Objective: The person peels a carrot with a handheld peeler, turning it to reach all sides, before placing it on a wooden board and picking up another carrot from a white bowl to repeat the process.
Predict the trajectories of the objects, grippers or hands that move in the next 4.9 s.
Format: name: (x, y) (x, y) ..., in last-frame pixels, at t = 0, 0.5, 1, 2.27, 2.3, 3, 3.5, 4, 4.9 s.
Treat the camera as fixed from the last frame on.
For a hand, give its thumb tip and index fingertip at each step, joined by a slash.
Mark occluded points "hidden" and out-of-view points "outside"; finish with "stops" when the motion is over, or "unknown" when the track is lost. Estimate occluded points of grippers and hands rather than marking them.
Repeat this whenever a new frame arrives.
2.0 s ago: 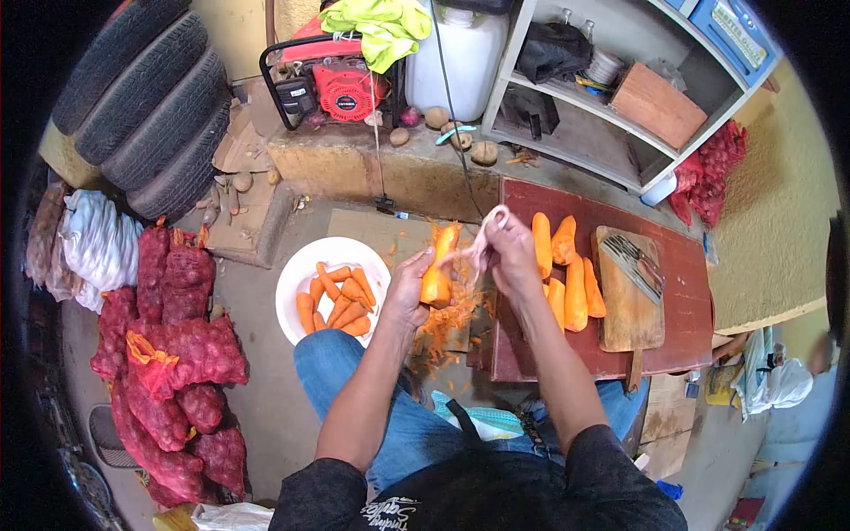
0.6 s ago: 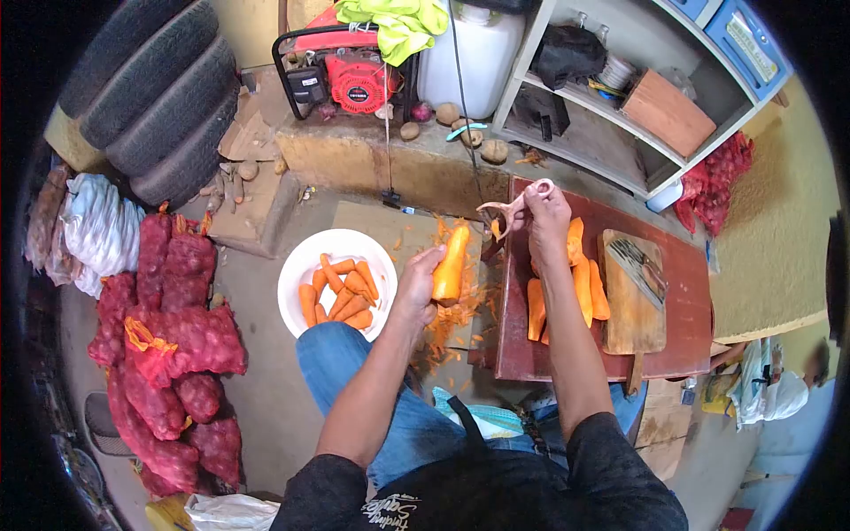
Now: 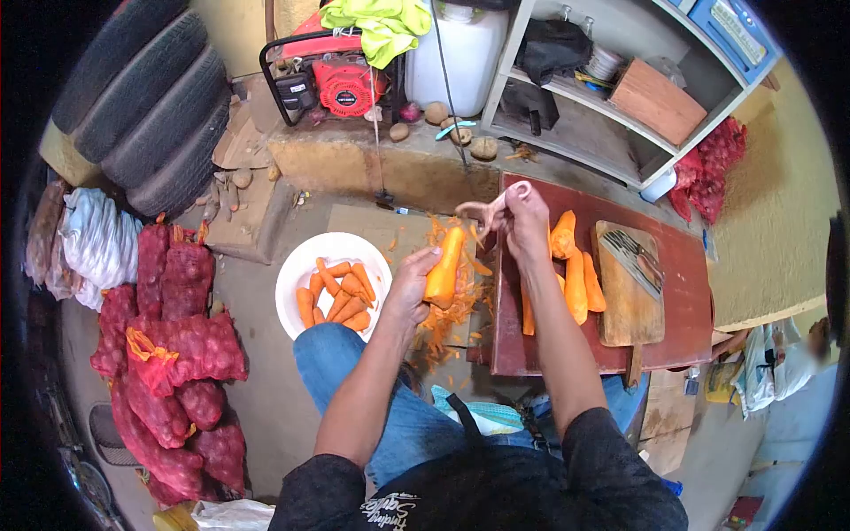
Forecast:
pink handheld peeler: (493, 208) (487, 227) (483, 263) (486, 248) (489, 236) (509, 221) (482, 211) (476, 269) (491, 214)
right hand: (510, 187)/(507, 194) (503, 202)/(502, 207) (501, 236)/(501, 236) (502, 218)/(502, 222) (503, 211)/(503, 215) (530, 196)/(527, 202) (500, 186)/(498, 192) (496, 237)/(494, 240) (510, 190)/(506, 195)

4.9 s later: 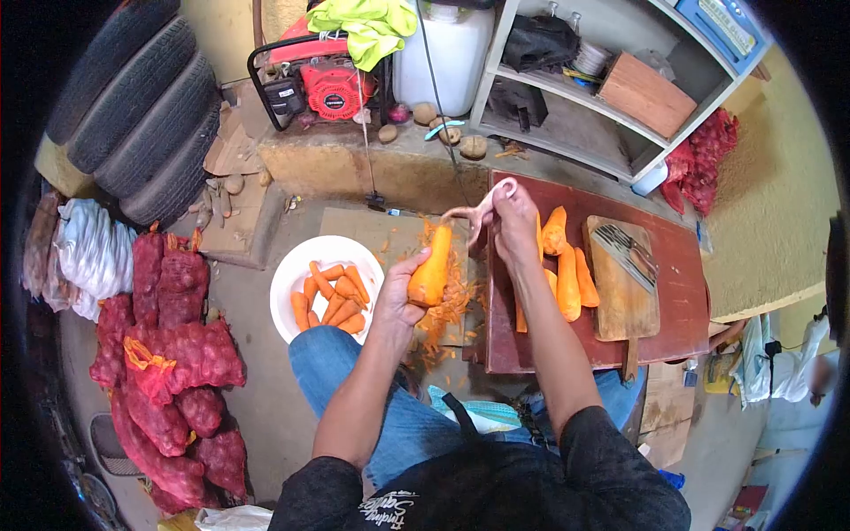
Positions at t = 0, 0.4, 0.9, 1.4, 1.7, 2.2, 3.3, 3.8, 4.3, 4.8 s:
pink handheld peeler: (479, 212) (484, 259) (493, 200) (475, 226) (489, 234) (478, 215) (478, 235) (479, 271) (472, 239) (461, 270)
right hand: (498, 188)/(494, 193) (502, 232)/(498, 234) (511, 174)/(509, 180) (492, 200)/(488, 202) (506, 207)/(505, 211) (496, 190)/(494, 195) (497, 210)/(491, 214) (497, 244)/(493, 246) (491, 212)/(486, 216) (473, 243)/(467, 245)

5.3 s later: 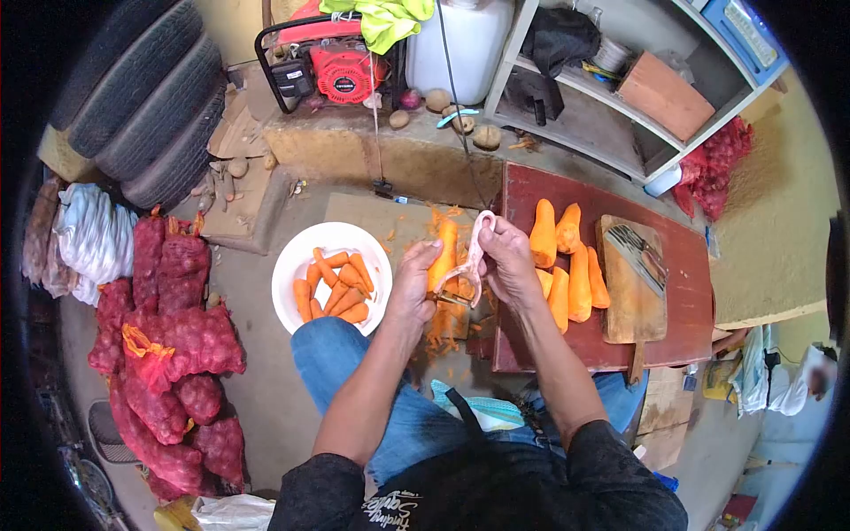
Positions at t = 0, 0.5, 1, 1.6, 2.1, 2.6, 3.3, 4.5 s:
pink handheld peeler: (471, 260) (461, 232) (481, 258) (501, 218) (490, 214) (479, 240) (469, 246) (481, 252)
left hand: (441, 239)/(452, 242) (428, 237)/(433, 243) (425, 233)/(438, 234) (431, 239)/(443, 241) (431, 243)/(446, 243) (436, 240)/(448, 242) (430, 234)/(448, 236) (427, 234)/(440, 236)
right hand: (487, 228)/(478, 231) (469, 197)/(462, 204) (501, 227)/(492, 228) (526, 203)/(516, 212) (505, 192)/(505, 200) (490, 216)/(487, 223) (477, 221)/(480, 221) (495, 230)/(494, 231)

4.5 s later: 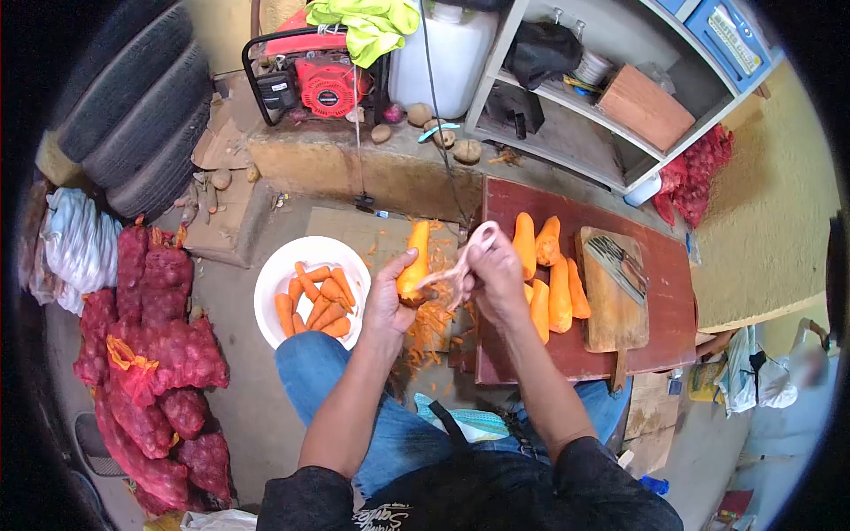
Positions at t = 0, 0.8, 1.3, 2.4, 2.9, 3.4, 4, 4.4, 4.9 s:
pink handheld peeler: (461, 267) (494, 266) (488, 340) (511, 281) (482, 298) (499, 292) (513, 298) (507, 306) (519, 276)
thick carrot: (414, 262) (418, 268) (411, 261) (399, 272) (403, 273) (410, 275) (420, 275) (425, 273) (464, 284)
left hand: (407, 249)/(421, 251) (407, 252)/(426, 252) (398, 247)/(432, 236) (405, 275)/(416, 264) (411, 275)/(421, 262) (416, 280)/(429, 266) (417, 263)/(421, 255) (430, 253)/(429, 255) (477, 316)/(474, 272)
right hand: (474, 246)/(474, 246) (515, 244)/(513, 249) (478, 338)/(483, 325) (531, 271)/(527, 274) (512, 280)/(508, 285) (522, 278)/(521, 282) (540, 283)/(535, 286) (535, 287)/(529, 289) (541, 257)/(540, 262)

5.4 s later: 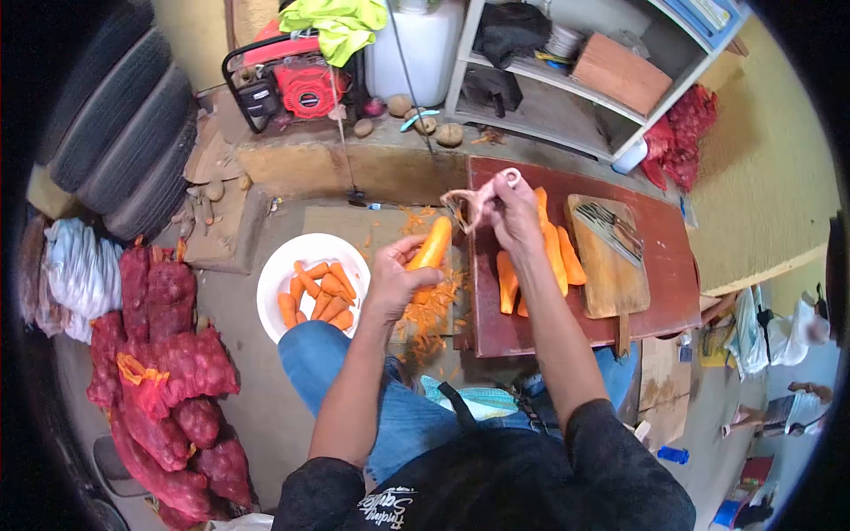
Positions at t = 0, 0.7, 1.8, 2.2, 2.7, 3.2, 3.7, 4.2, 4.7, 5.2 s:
pink handheld peeler: (479, 198) (593, 264) (456, 326) (461, 323) (464, 319) (486, 294) (446, 260) (448, 221) (430, 240) (428, 240)
thick carrot: (429, 251) (486, 261) (543, 256) stops
slender carrot: (307, 280) (307, 280) (307, 280) (306, 272) (303, 247) (416, 241) (435, 254) (424, 264) (405, 243) (410, 246)
left hand: (441, 274)/(437, 239) (512, 271)/(495, 237) (316, 296)/(308, 296) (317, 274)/(311, 276) (301, 243)/(302, 249) (393, 241)/(410, 244) (412, 253)/(440, 255) (405, 252)/(425, 253) (384, 243)/(404, 243) (389, 243)/(410, 244)
right hand: (498, 176)/(499, 181) (612, 246)/(609, 247) (447, 330)/(456, 327) (451, 325)/(460, 320) (453, 323)/(461, 317) (499, 272)/(498, 271) (462, 238)/(459, 238) (461, 198)/(458, 202) (445, 209)/(445, 217) (440, 210)/(440, 212)

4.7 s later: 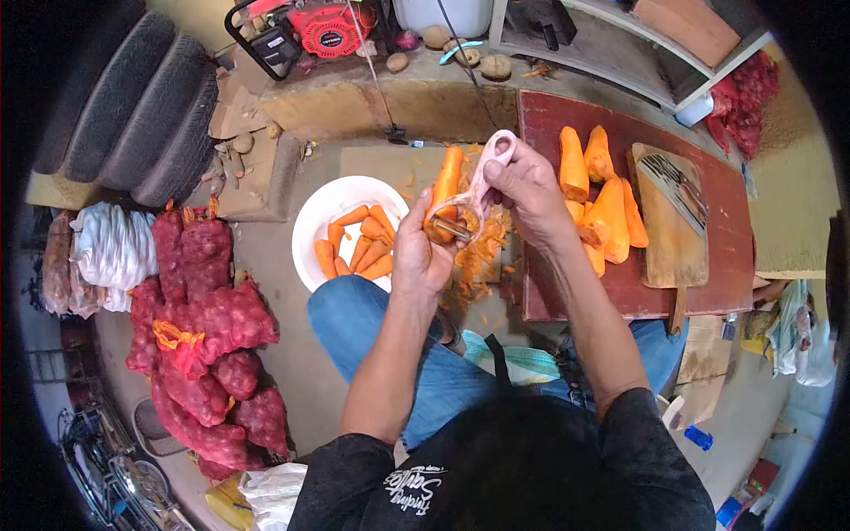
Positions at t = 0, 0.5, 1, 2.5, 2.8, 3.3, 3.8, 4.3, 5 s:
pink handheld peeler: (474, 191) (472, 191) (499, 127) (478, 191) (499, 113) (501, 149) (509, 112) (491, 165) (474, 196)
slender carrot: (445, 192) (450, 197) (461, 206) (446, 198) (450, 200) (441, 199) (449, 201) (446, 196) (446, 193)
left hand: (420, 191)/(445, 190) (426, 191)/(451, 192) (439, 198)/(463, 202) (425, 192)/(446, 193) (429, 194)/(451, 200) (425, 193)/(446, 194) (431, 194)/(454, 197) (429, 189)/(449, 189) (430, 182)/(453, 184)
right hand: (493, 154)/(492, 163) (486, 154)/(487, 157) (515, 100)/(510, 107) (495, 164)/(489, 157) (517, 93)/(515, 101) (525, 124)/(520, 126) (531, 90)/(530, 99) (516, 142)/(511, 144) (495, 165)/(488, 160)

